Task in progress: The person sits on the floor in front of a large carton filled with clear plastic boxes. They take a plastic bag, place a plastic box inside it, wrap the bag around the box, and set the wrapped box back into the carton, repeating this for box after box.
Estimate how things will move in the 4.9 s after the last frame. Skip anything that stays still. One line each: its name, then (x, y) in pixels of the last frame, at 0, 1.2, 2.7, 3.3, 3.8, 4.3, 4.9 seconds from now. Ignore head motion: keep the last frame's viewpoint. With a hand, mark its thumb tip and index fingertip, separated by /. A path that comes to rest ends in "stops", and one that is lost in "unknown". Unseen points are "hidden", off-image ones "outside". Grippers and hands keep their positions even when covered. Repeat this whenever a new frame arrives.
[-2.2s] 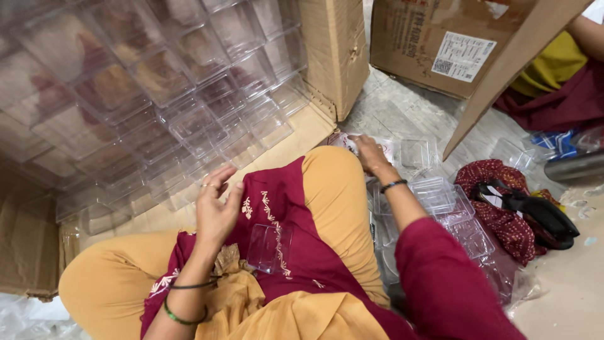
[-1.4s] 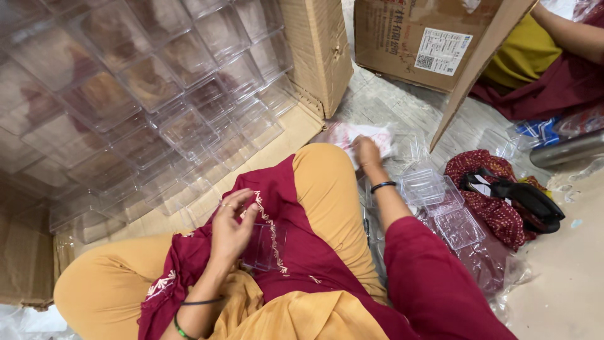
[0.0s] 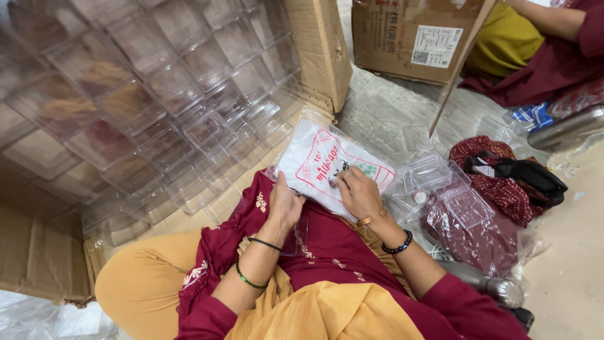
printed milk bags packet: (328, 168) (327, 187) (327, 193) stops
bunch of thin white plastic bags: hidden (436, 136) (281, 219) (284, 243) (230, 175) (218, 212) (212, 202)
left hand: (279, 170)/(295, 164) (289, 179)/(292, 173) (219, 245)/(224, 242) (254, 275)/(265, 283) (259, 215)/(273, 196) (119, 198)/(138, 197) (194, 189)/(203, 173)
right hand: (338, 181)/(340, 180) (436, 143)/(417, 125) (316, 184)/(315, 185) (298, 208)/(314, 217) (289, 162)/(281, 162) (258, 224)/(244, 212) (251, 223)/(242, 201)

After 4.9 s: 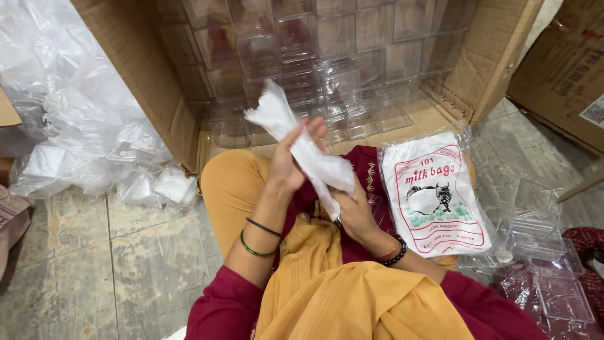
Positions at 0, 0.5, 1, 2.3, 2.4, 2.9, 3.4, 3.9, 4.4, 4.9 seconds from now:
bunch of thin white plastic bags: (307, 151) (319, 160) (320, 154) (318, 176) (317, 178) (319, 178) (298, 189) (318, 137) (298, 164) (162, 263)
thin translucent plastic bag: hidden hidden hidden hidden hidden hidden (331, 197) (337, 99) (313, 145) (159, 223)
clear plastic box: (340, 87) (340, 87) (340, 87) (340, 87) (340, 87) (340, 87) (340, 87) (338, 91) (314, 137) (158, 219)
left hand: (300, 133)/(310, 124) (298, 134)/(303, 127) (315, 133)/(326, 139) (316, 160)/(316, 157) (318, 162)/(319, 157) (326, 168)/(322, 159) (307, 173)/(318, 171) (320, 75)/(320, 75) (289, 128)/(296, 127) (132, 233)/(149, 229)
right hand: (329, 187)/(331, 164) (360, 164)/(353, 157) (354, 174)/(359, 136) (340, 157)/(340, 158) (341, 158)/(338, 155) (343, 157)/(339, 159) (358, 157)/(354, 162) (351, 55)/(358, 70) (337, 112)/(328, 112) (241, 22)/outside

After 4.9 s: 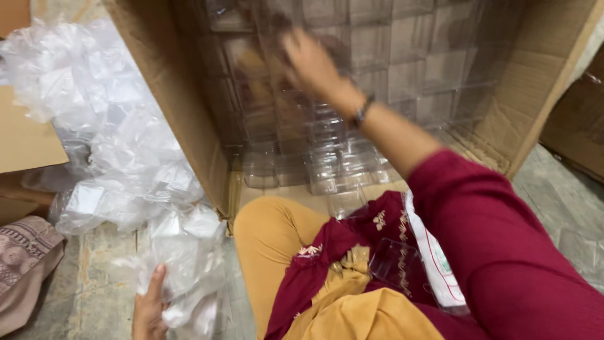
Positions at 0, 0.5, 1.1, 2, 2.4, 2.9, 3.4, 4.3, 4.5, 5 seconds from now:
bunch of thin white plastic bags: (184, 302) (159, 241) (319, 186) (333, 219) (321, 196) (324, 191) (240, 293) (272, 201) (303, 179) (330, 195)
thin translucent plastic bag: hidden hidden hidden (361, 228) (346, 170) (355, 174) (235, 236) (175, 243) stops
clear plastic box: hidden hidden (346, 141) (346, 141) (347, 146) (350, 167) (235, 232) (173, 241) stops
clear plastic box: hidden hidden hidden hidden hidden hidden hidden (365, 135) (367, 154) (367, 154)
left hand: (159, 270)/(173, 265) (171, 239)/(163, 249) (300, 162)/(314, 149) (330, 203)/(334, 195) (323, 137)/(323, 132) (321, 150)/(323, 147) (210, 251)/(216, 239) (239, 171)/(263, 166) (282, 157)/(300, 150) (337, 186)/(335, 176)

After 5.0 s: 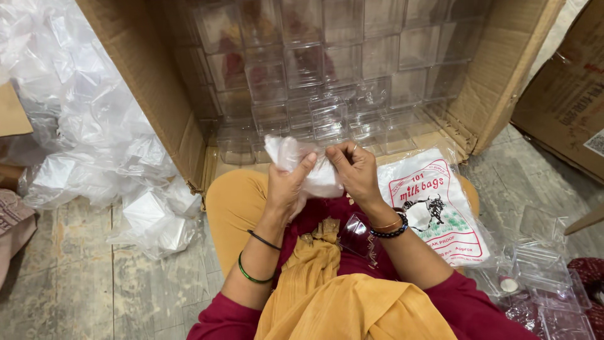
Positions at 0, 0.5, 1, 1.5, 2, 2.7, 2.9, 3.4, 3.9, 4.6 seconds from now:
bunch of thin white plastic bags: (304, 170) (278, 220) (309, 168) (288, 235) (162, 255) (283, 161) (298, 158) (319, 182) (291, 184) (313, 182)
thin translucent plastic bag: hidden (320, 198) (321, 133) (319, 203) (161, 232) (154, 197) stops
clear plastic box: (327, 118) (327, 118) (325, 130) (319, 210) (155, 225) hidden hidden hidden hidden hidden
clear plastic box: hidden hidden hidden hidden (274, 67) (342, 110) (342, 106) (342, 106) (342, 106) (330, 150)
left hand: (311, 161)/(309, 152) (283, 171)/(298, 171) (303, 106)/(313, 101) (294, 189)/(306, 183) (120, 195)/(140, 214) (264, 136)/(282, 128) (297, 139)/(305, 129) (321, 159)/(323, 156) (305, 137)/(311, 133) (310, 138)/(314, 137)
right hand: (330, 152)/(329, 159) (346, 167)/(343, 162) (339, 93)/(340, 108) (305, 151)/(303, 151) (265, 100)/(258, 53) (332, 119)/(334, 102) (326, 153)/(325, 141) (345, 160)/(341, 160) (358, 137)/(356, 132) (351, 130)/(349, 131)

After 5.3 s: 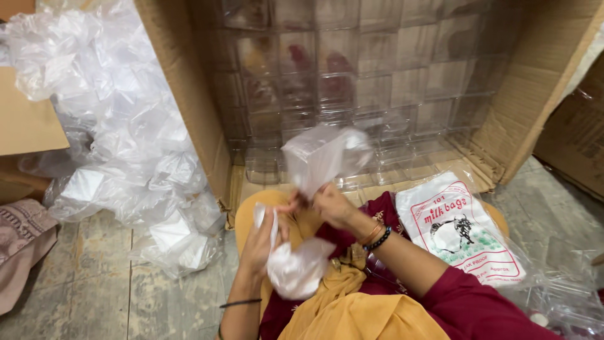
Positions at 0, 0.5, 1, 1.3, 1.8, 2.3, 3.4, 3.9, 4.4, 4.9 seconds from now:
bunch of thin white plastic bags: (293, 264) (310, 223) (277, 204) (136, 230) (129, 202) hidden hidden (333, 192) (338, 208) (343, 216)
thin translucent plastic bag: (321, 156) (356, 196) (321, 264) (211, 220) (173, 233) (186, 279) stops
clear plastic box: (314, 156) (378, 200) (324, 256) (226, 222) hidden hidden hidden hidden hidden hidden
clear plastic box: hidden hidden hidden hidden (340, 3) (361, 146) stops
left hand: (272, 212)/(289, 213) (302, 180)/(305, 188) (289, 198)/(288, 208) (164, 213)/(163, 217) (147, 188)/(139, 195) (383, 290)/(394, 312) (342, 242)/(347, 274) (317, 166)/(331, 155) (348, 190)/(345, 182) (345, 191)/(346, 204)
right hand: (305, 192)/(296, 196) (351, 198)/(348, 190) (325, 205)/(318, 205) (323, 113)/(326, 100) (328, 39)/outside (358, 142)/(378, 130) (388, 186)/(396, 174) (348, 207)/(349, 187) (368, 189)/(366, 183) (366, 193)/(364, 195)

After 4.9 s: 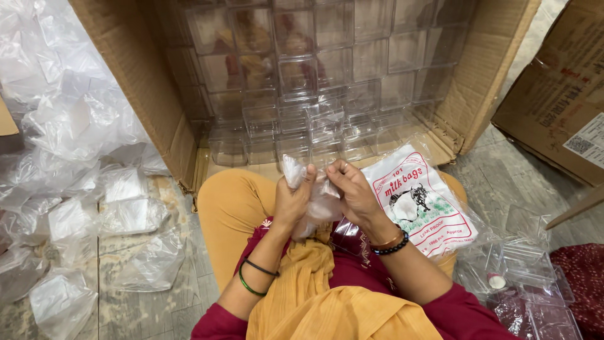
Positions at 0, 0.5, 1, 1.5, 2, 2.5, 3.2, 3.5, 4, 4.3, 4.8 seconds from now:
bunch of thin white plastic bags: (311, 194) (307, 206) (313, 176) (289, 200) (196, 250) (155, 250) (207, 170) (195, 184) (206, 172) (210, 154) (270, 177)
thin translucent plastic bag: hidden (326, 197) (325, 132) (299, 171) (165, 201) (159, 225) (150, 220) stops
clear plastic box: (325, 123) (325, 123) (326, 134) (301, 166) (167, 200) (158, 221) (152, 219) stops
clear plastic box: hidden hidden hidden hidden hidden hidden hidden (266, 118) (390, 105) (376, 112) (352, 114)
left hand: (312, 169)/(314, 182) (302, 171)/(311, 180) (302, 112)/(305, 103) (286, 157)/(300, 154) (160, 211)/(167, 206) (161, 220)/(141, 237) (237, 144)/(231, 132) (231, 147)/(232, 136) (233, 161)/(215, 142) (227, 144)/(202, 132) (307, 142)/(295, 143)
right hand: (333, 169)/(331, 172) (337, 169)/(336, 170) (342, 96)/(345, 103) (324, 141)/(324, 141) (232, 80)/(231, 56) unknown

